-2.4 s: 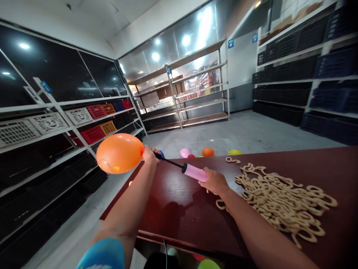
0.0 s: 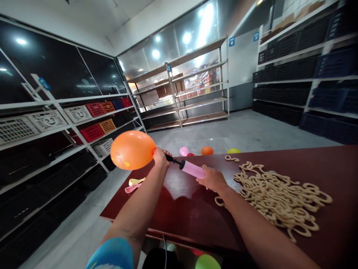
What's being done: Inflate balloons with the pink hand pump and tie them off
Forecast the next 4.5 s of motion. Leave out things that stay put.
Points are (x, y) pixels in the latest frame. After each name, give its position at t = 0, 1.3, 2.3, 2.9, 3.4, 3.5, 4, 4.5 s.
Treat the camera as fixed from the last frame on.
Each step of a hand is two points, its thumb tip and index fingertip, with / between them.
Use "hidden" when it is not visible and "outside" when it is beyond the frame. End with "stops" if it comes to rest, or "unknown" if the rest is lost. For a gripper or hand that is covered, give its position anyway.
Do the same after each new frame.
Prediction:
orange balloon with cartoon print: (133, 150) (116, 133) (144, 162) (167, 154) (189, 146) (203, 146) (180, 140) (176, 142)
pink hand pump: (193, 170) (200, 169) (227, 183) (206, 184) (206, 184) (206, 184) (206, 184) (231, 182)
left hand: (159, 144)/(160, 150) (145, 136)/(143, 140) (169, 166)/(171, 170) unknown
right hand: (199, 178)/(201, 172) (196, 177)/(200, 169) (201, 180)/(196, 176) (187, 182)/(191, 174) (185, 174)/(186, 173) (189, 169)/(189, 170) (194, 175)/(195, 172) (244, 191)/(244, 178)

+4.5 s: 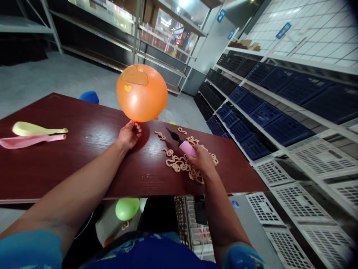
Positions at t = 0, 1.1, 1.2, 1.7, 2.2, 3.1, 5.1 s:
orange balloon with cartoon print: (142, 93) (146, 103) (147, 105) (147, 104) (146, 105) (152, 109) (154, 101)
pink hand pump: (189, 150) (191, 158) stops
beige S-shaped hook clip: hidden (176, 150) (176, 146) (169, 149) (169, 136) (149, 133) hidden
left hand: (134, 121)/(135, 125) (135, 120)/(136, 125) (135, 120)/(137, 125) (136, 120)/(138, 125) (136, 120)/(138, 125) (148, 131)/(149, 138) (140, 130)/(137, 132)
right hand: (188, 156)/(191, 147) (180, 144)/(182, 146) (177, 141)/(179, 143) (167, 150)/(168, 148) (171, 129)/(173, 131) (147, 134)/(147, 135) (142, 131)/(143, 134)

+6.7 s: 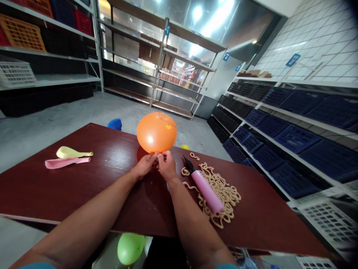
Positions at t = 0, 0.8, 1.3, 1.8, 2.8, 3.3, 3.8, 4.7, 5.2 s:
orange balloon with cartoon print: (157, 132) (151, 131) (154, 132) (147, 135) (162, 129) (172, 142) stops
pale yellow balloon: (70, 152) (70, 152) (70, 152) (70, 152) (70, 152) (70, 152) (62, 153) (146, 158) (148, 156)
beige S-shaped hook clip: (158, 155) (156, 156) (158, 156) (160, 158) (162, 146) hidden hidden hidden hidden
left hand: (161, 154)/(161, 159) (158, 152)/(155, 159) (158, 154)/(154, 160) (159, 164)/(154, 165) (162, 146)/(160, 152) (129, 150)/(130, 145) (93, 153)/(90, 154) (145, 151)/(145, 162) (150, 147)/(155, 150)

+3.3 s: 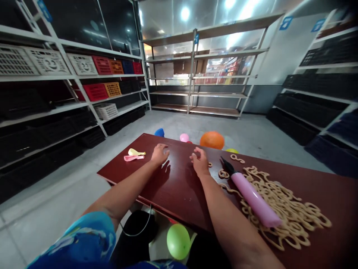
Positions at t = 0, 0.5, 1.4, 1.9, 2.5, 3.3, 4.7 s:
pink hand pump: (253, 198) (253, 198) (253, 198) (253, 198) (243, 186) (197, 175) (192, 157)
pale yellow balloon: (135, 152) (131, 152) (181, 156) (182, 155) (164, 148) (163, 149) (152, 118)
left hand: (168, 151)/(168, 147) (146, 152)/(144, 153) (179, 150)/(181, 160) (184, 148)/(188, 150) (172, 143)/(174, 141) (173, 143)/(173, 141) (163, 122)/(161, 128)

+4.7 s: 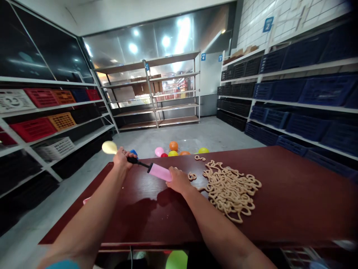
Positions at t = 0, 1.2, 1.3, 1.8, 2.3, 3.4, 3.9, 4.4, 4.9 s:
pale yellow balloon: (110, 147) (99, 131) (82, 124) (116, 136) (62, 113) (69, 123) (101, 137) (72, 129) (94, 136)
left hand: (124, 147)/(123, 154) (119, 130)/(119, 140) (109, 126)/(108, 133) (135, 139)/(137, 148) (103, 120)/(101, 128) (107, 127)/(105, 135) (129, 141)/(129, 150) (111, 131)/(108, 140) (127, 140)/(126, 150)
right hand: (168, 182)/(170, 174) (164, 181)/(167, 173) (164, 181)/(167, 173) (163, 183)/(166, 176) stops

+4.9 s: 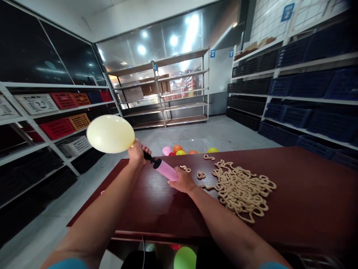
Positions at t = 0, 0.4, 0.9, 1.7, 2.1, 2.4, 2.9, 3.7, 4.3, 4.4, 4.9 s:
pale yellow balloon: (111, 134) (86, 121) (108, 130) (115, 143) (68, 127) (105, 138) (87, 131) (102, 135) (104, 138) (111, 143) (67, 126)
left hand: (139, 138)/(138, 147) (122, 125)/(121, 135) (139, 136)/(138, 145) (146, 144)/(145, 152) (116, 130)/(112, 138) (135, 141)/(134, 149) (127, 135)/(125, 143) (135, 140)/(134, 147) (135, 141)/(136, 149) (143, 144)/(143, 152) (115, 130)/(112, 137)

